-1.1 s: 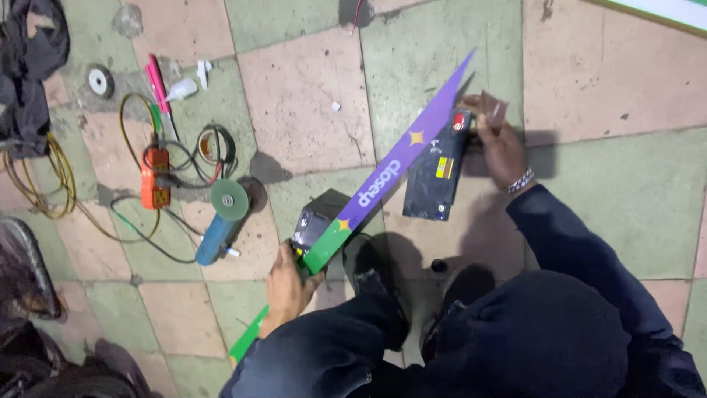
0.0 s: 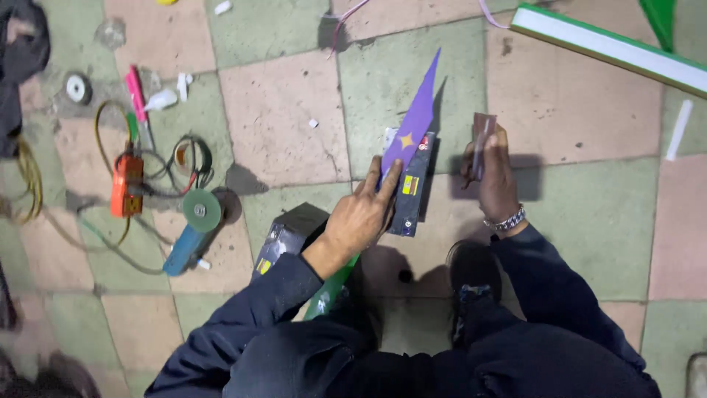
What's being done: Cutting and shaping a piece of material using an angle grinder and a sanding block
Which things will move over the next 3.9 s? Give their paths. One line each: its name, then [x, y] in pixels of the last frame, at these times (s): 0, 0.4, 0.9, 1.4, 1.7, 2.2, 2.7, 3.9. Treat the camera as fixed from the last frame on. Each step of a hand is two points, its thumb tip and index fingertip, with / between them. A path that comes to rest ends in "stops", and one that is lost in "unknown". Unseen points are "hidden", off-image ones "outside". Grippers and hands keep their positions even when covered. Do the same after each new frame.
purple and green printed strip: [376, 205] [384, 182] [370, 202] [348, 209] [355, 216] [382, 242] [374, 240] [405, 194]
brown sanding block: [482, 142] [471, 102] [472, 96] [489, 106] [486, 104] [481, 101] [480, 104] [447, 98]
black battery with yellow label: [289, 238] [289, 238] [289, 238] [291, 242] [305, 252] [353, 291] [345, 283] hidden
left hand: [386, 201]/[400, 159] [388, 193]/[401, 149] [306, 287]/[279, 266] [288, 284]/[248, 263] [311, 303]/[270, 278] [370, 338]/[325, 306] [348, 297]/[321, 267] [435, 146]/[435, 108]
right hand: [495, 136]/[478, 126] [435, 112]/[446, 101] [441, 110]/[455, 114] [458, 113]/[467, 122] [455, 116]/[464, 128] [448, 113]/[459, 115] [464, 107]/[466, 110] [446, 117]/[444, 88]

